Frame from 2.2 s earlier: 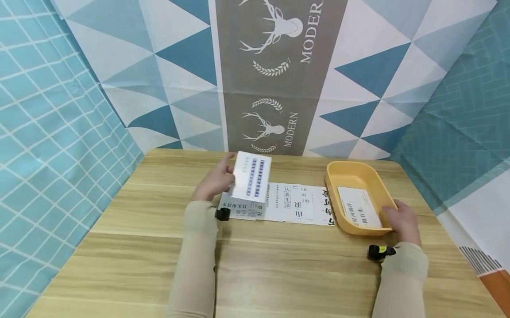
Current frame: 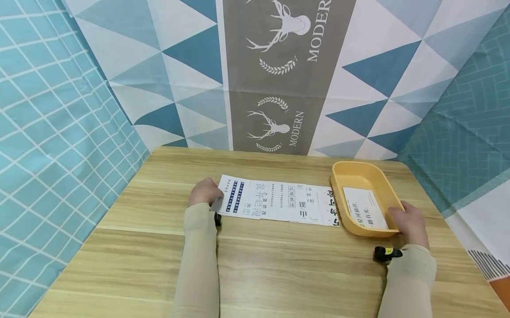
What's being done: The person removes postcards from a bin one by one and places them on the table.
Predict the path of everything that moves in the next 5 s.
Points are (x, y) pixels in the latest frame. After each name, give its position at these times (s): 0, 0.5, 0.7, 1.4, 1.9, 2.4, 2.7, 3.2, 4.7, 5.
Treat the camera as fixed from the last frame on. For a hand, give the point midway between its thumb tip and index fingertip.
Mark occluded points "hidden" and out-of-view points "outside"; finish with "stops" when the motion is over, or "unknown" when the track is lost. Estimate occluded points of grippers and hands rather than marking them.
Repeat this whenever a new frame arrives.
left hand: (214, 199) (210, 197) (211, 197) (211, 197) (211, 199) (213, 199) (213, 198) (214, 195) (363, 221) (363, 218)

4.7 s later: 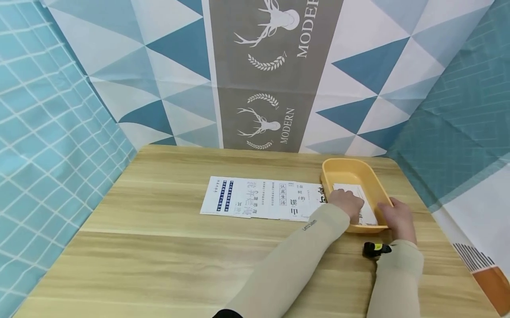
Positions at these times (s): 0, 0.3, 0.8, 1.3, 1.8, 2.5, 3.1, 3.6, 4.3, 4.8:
white postcard with black text: (359, 200) (359, 200) (355, 196) (353, 190) (356, 194) (366, 189) (300, 172) (221, 177) (192, 189) (195, 194)
left hand: (353, 218) (353, 215) (361, 210) (362, 210) (362, 202) (350, 182) (282, 163) (204, 166) (171, 179) (173, 184)

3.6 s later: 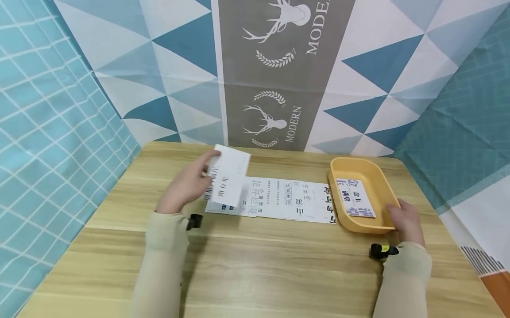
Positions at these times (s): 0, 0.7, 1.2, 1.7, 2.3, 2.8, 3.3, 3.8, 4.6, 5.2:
white postcard with black text: (228, 176) (198, 187) (199, 192) (211, 192) (213, 189) (214, 193) (215, 194) (216, 195) (211, 197) (211, 197)
left hand: (210, 164) (177, 177) (179, 182) (192, 182) (196, 180) (199, 184) (200, 188) (200, 189) (238, 179) (374, 217)

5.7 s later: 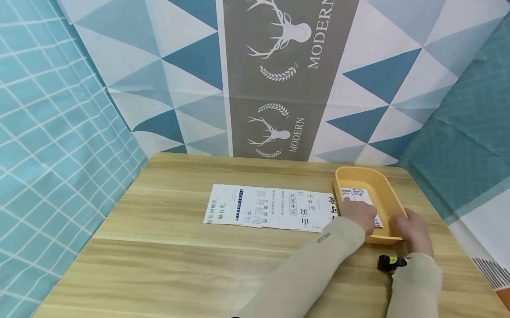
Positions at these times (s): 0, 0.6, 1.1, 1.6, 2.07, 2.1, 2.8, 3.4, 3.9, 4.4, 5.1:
postcard with purple corner characters: (359, 200) (362, 202) (359, 197) (372, 181) (295, 164) (287, 162) (213, 168) (215, 191) (215, 198) stops
left hand: (368, 227) (364, 227) (366, 220) (353, 182) (273, 170) (266, 168) (189, 169) (196, 189) (196, 195) stops

